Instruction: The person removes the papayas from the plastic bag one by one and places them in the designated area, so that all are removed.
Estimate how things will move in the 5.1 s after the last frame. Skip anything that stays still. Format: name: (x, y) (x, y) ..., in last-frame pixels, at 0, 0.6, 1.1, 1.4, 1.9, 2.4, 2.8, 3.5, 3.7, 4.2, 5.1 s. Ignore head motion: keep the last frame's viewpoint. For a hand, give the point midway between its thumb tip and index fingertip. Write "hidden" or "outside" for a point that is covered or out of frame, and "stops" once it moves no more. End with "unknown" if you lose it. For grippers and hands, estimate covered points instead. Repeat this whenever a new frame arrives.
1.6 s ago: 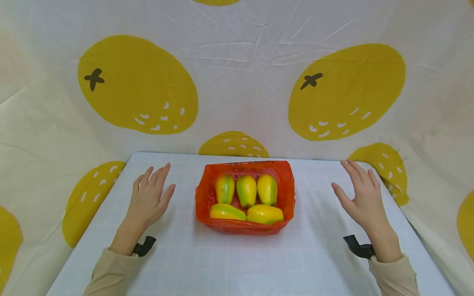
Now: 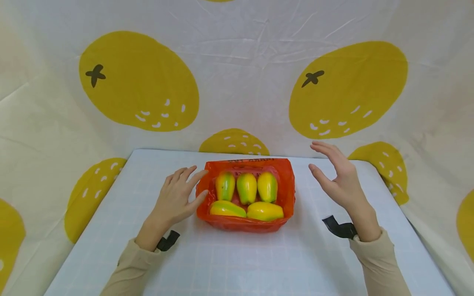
yellow-green papaya: (264, 211) (264, 211) (264, 211) (264, 211) (264, 211) (264, 211) (264, 212) (263, 209) (262, 207) (260, 197) (262, 179)
right hand: (312, 158) (293, 155) (264, 164) (250, 175) (248, 207) (256, 216) (257, 217) (256, 208) (257, 206) (254, 198) (262, 180)

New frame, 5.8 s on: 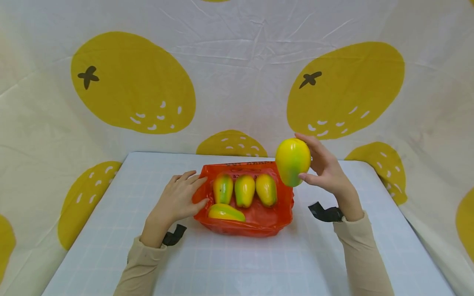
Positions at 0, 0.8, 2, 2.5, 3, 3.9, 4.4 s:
yellow-green papaya: (293, 161) (324, 164) (316, 175) (311, 182) stops
right hand: (297, 157) (331, 157) (321, 166) (316, 172) (315, 174) (315, 176) (320, 171)

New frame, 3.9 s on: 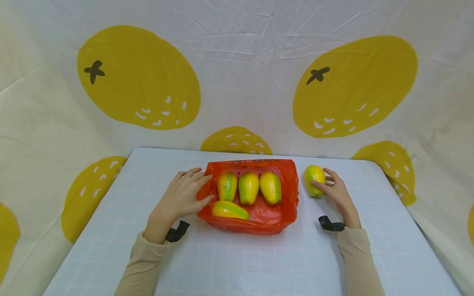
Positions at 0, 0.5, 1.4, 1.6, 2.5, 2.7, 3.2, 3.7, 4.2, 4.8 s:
right hand: (320, 174) (326, 170) (323, 159) (320, 159) (293, 161) (286, 161) (265, 162) (232, 176) (217, 202) (222, 212)

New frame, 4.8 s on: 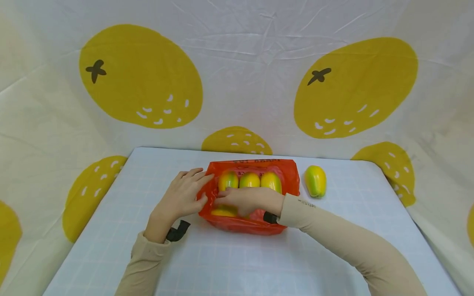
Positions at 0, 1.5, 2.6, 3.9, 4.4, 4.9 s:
yellow-green papaya: (228, 211) (228, 213) (230, 207) (250, 184) (258, 171) (273, 159)
right hand: (223, 212) (224, 216) (224, 208) (245, 182) (254, 169) (271, 156)

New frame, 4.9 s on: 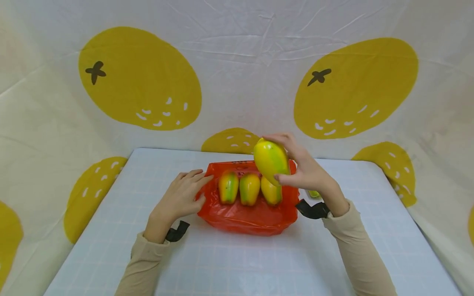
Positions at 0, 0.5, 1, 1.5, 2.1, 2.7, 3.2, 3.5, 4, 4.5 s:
yellow-green papaya: (271, 161) (299, 156) (330, 158) (349, 161) (358, 173) (353, 175) (345, 180) (343, 182) stops
right hand: (269, 157) (300, 151) (335, 151) (353, 154) (364, 166) (360, 171) (353, 175) (352, 177) (348, 177) (346, 177)

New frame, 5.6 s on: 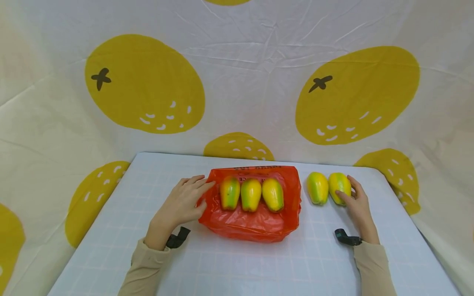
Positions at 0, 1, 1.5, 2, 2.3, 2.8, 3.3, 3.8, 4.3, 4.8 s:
right hand: (346, 183) (353, 180) (354, 175) (352, 170) (348, 169) (343, 166) (325, 161) (299, 161) (277, 166) (263, 181)

